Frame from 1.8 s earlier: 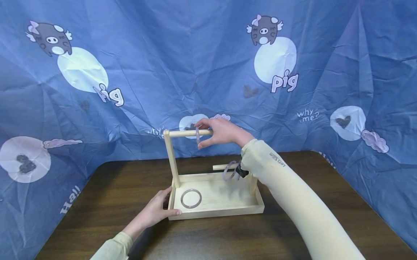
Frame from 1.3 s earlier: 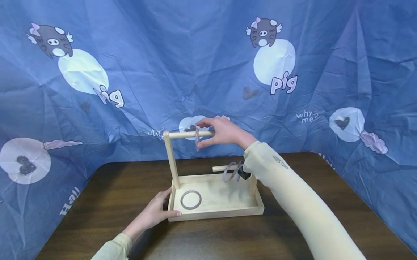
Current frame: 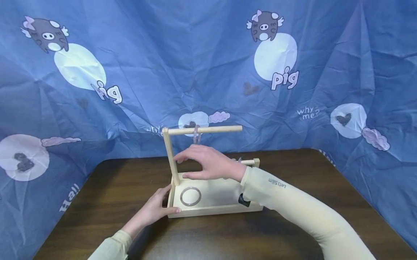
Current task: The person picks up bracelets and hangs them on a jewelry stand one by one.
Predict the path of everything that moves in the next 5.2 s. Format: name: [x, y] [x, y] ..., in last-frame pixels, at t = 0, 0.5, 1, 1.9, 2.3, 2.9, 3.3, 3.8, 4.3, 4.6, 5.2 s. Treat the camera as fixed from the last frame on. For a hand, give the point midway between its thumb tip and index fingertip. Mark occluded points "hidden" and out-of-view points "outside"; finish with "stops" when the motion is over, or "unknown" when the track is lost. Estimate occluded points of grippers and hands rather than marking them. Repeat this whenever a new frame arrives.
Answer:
translucent lilac bangle bracelet: [191, 196] [191, 196] [191, 196] [190, 196] [190, 196] [190, 197] [188, 194] [182, 189] [179, 182] [185, 167] [210, 139]
right hand: [179, 166] [179, 189] [181, 193] [189, 197] [189, 197] [188, 198] [187, 193] [179, 191] [176, 182] [181, 167] [206, 139]

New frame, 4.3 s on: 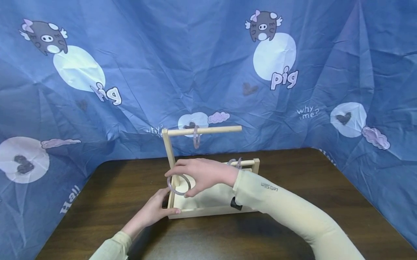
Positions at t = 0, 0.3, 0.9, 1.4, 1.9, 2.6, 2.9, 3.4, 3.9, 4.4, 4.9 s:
translucent lilac bangle bracelet: [179, 183] [185, 168] [210, 140] [239, 121] [241, 125] [225, 130] [221, 131] [216, 133] [208, 135] stops
right hand: [176, 183] [181, 168] [205, 140] [234, 121] [235, 124] [220, 130] [216, 131] [212, 134] [205, 135] stops

